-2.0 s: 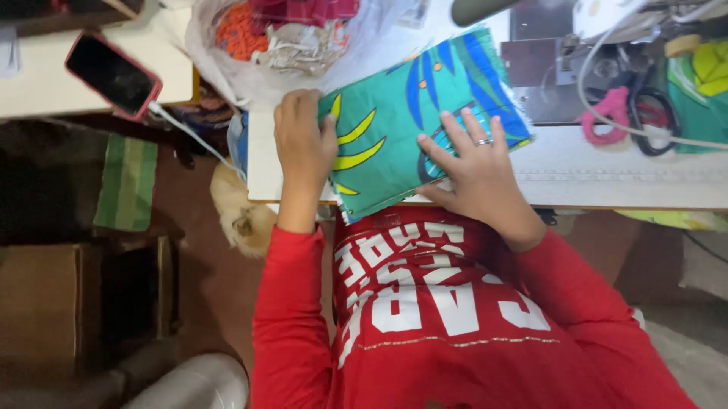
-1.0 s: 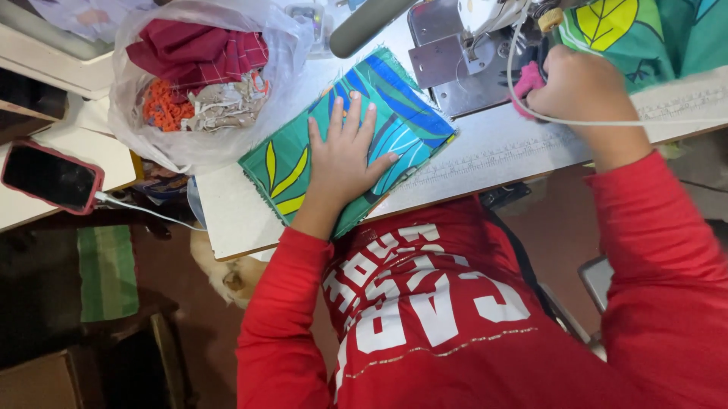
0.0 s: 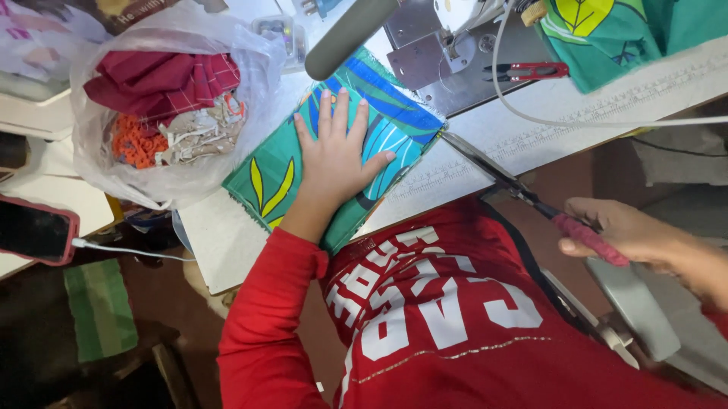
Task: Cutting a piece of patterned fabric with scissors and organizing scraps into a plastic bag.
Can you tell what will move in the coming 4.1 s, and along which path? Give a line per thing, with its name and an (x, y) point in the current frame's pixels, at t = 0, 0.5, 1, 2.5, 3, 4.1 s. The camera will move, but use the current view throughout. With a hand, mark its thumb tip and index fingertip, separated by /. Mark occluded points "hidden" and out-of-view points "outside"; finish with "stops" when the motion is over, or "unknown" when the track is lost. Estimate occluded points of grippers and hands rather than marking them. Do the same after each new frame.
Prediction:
large scissors with pink and black handles: (526, 195) (491, 200) (470, 186) (459, 172) (477, 176) (465, 180)
left hand: (394, 155)/(364, 102) (394, 153)/(362, 102) (391, 152)/(358, 100) (397, 155)/(347, 96) stops
right hand: (554, 246)/(589, 236) (522, 253)/(549, 238) (492, 238)/(517, 233) (484, 208)/(510, 208) (512, 224)/(542, 213) (491, 226)/(523, 222)

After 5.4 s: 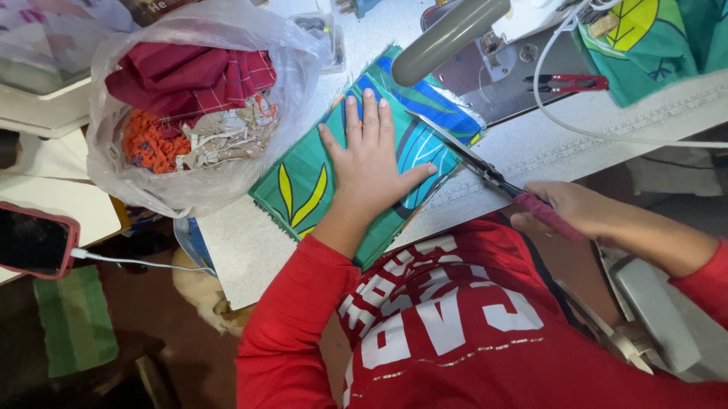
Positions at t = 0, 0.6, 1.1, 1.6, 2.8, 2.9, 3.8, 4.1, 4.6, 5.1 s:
green leaf-patterned fabric stack: (362, 164) (362, 164) (363, 164) (360, 164) (355, 171) (353, 171) (354, 177) (355, 176) (361, 182) (358, 200)
large scissors with pink and black handles: (496, 180) (485, 177) (483, 175) (460, 157) (439, 139) (433, 134) (442, 144) (437, 135) (444, 136) (555, 177)
left hand: (436, 166)/(383, 100) (437, 166)/(382, 102) (438, 165)/(382, 101) (434, 168)/(380, 101) (436, 171)/(378, 101) (436, 170)/(378, 101) (440, 176)/(385, 107) (441, 179)/(386, 110) (449, 188)/(393, 117) (449, 106)/(399, 73)
right hand: (506, 219)/(531, 219) (492, 219)/(529, 223) (496, 224)/(521, 227) (466, 198)/(497, 200) (445, 182)/(481, 182) (441, 173)/(476, 176) (445, 181)/(472, 186) (437, 162)/(466, 171) (443, 161)/(467, 168) (536, 218)/(582, 209)

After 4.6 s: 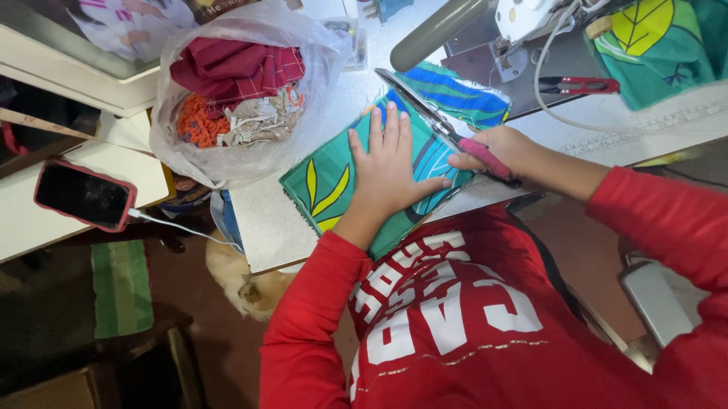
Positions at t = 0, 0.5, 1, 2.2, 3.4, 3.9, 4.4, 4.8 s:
green leaf-patterned fabric stack: (373, 174) (366, 199) stops
large scissors with pink and black handles: (446, 131) (537, 169) (581, 152) (493, 101) (471, 90) stops
blue and green fabric strip: (457, 97) (448, 94) (394, 77) (184, 96) (223, 117) (228, 124) (222, 140) hidden
clear plastic bag of fabric scraps: (243, 91) (243, 91) (243, 91) (249, 92) (249, 98) (234, 100) (194, 106) (244, 114)
left hand: (451, 182)/(404, 114) (453, 105)/(411, 74) (378, 93)/(383, 64) (179, 119)/(163, 113) (265, 125)/(265, 127) (183, 174)/(162, 138) (104, 154)/(18, 87) (265, 142)/(254, 113)
right hand: (449, 157)/(473, 167) (533, 215)/(580, 209) (581, 199)/(620, 202) (502, 122)/(525, 126) (367, 119)/(377, 116) (300, 70)/(287, 62) (318, 38)/(294, 28) (304, 61)/(296, 56)

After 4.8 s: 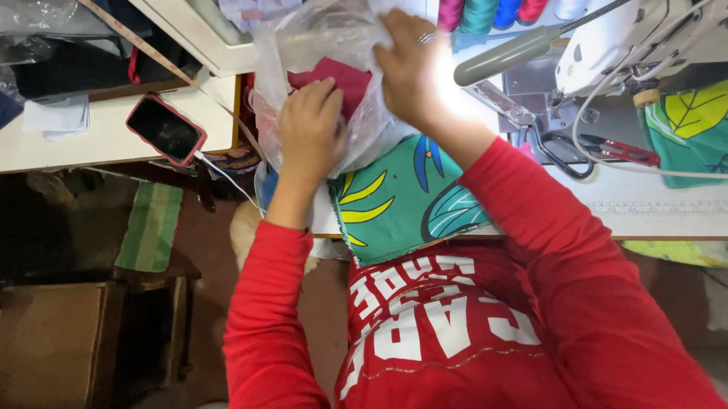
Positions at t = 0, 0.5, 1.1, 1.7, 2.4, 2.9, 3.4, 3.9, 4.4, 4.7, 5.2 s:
green leaf-patterned fabric stack: (407, 199) (407, 199) (407, 199) (407, 199) (407, 199) (408, 202) (427, 210) (434, 205) (459, 192) stops
clear plastic bag of fabric scraps: (328, 93) (342, 97) (340, 75) (335, 86) (333, 88) (331, 81) (328, 86) (330, 93) (335, 87) (329, 90) (333, 83)
left hand: (338, 120)/(339, 92) (296, 102)/(291, 96) (356, 81)/(339, 56) (318, 75)/(315, 65) (357, 92)/(342, 69) (357, 88)/(338, 59) (360, 87)/(336, 62) (404, 87)/(414, 55) (407, 85)/(342, 17) (399, 80)/(398, 74) (283, 81)/(276, 71)
right hand: (395, 60)/(390, 54) (413, 102)/(404, 94) (387, 99)/(379, 85) (397, 101)/(388, 59) (393, 107)/(392, 90) (365, 160)/(360, 135) (383, 162)/(384, 128) (386, 153)/(391, 122) (387, 152)/(388, 122) (387, 152)/(389, 121) (413, 132)/(410, 109)

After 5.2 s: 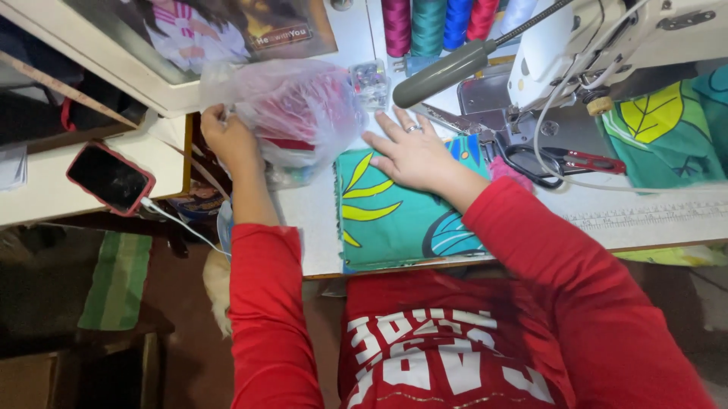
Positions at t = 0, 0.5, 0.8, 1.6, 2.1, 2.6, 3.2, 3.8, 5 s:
green leaf-patterned fabric stack: (409, 207) (409, 207) (409, 207) (416, 176) (401, 173) (388, 183) (416, 185) (440, 178) (395, 151)
clear plastic bag of fabric scraps: (287, 116) (286, 110) (262, 110) (259, 109) (259, 109) (253, 103) (257, 113) stops
left hand: (232, 118)/(224, 108) (264, 99)/(256, 89) (337, 132)/(325, 86) (370, 160)/(369, 137) (406, 167)/(405, 159) (260, 127)/(270, 119) (347, 144)/(349, 136) (407, 175)/(400, 133) (388, 227)/(398, 203)
right hand: (369, 159)/(365, 136) (379, 148)/(369, 129) (381, 147)/(379, 120) (403, 154)/(411, 147) (402, 142)/(406, 134) (402, 144)/(403, 135) (419, 149)/(418, 139) (434, 150)/(424, 126) (427, 217)/(421, 203)

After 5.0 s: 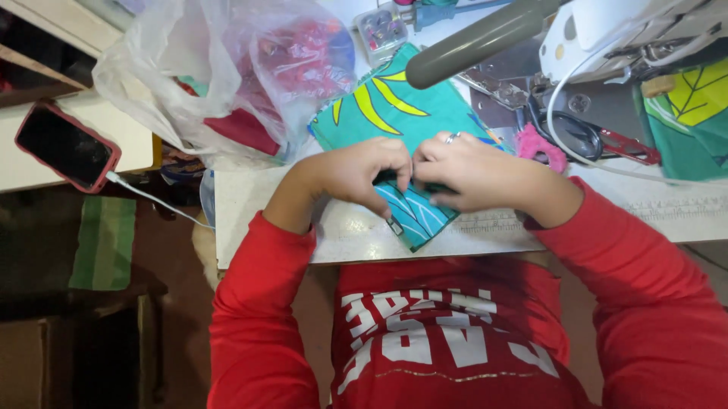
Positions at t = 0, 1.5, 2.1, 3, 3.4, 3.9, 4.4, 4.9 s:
left hand: (391, 217)/(402, 189) (392, 166)/(390, 165) (390, 174)/(389, 170) (389, 151)/(376, 157) (391, 168)/(382, 164) (393, 172)/(387, 167) (404, 182)/(399, 175) (395, 148)/(380, 158)
right hand: (434, 203)/(427, 187) (446, 233)/(431, 214) (423, 246)/(419, 218) (416, 235)/(414, 210) (419, 235)/(418, 220) (415, 244)/(417, 227) (435, 170)/(443, 169) (431, 246)/(406, 227)

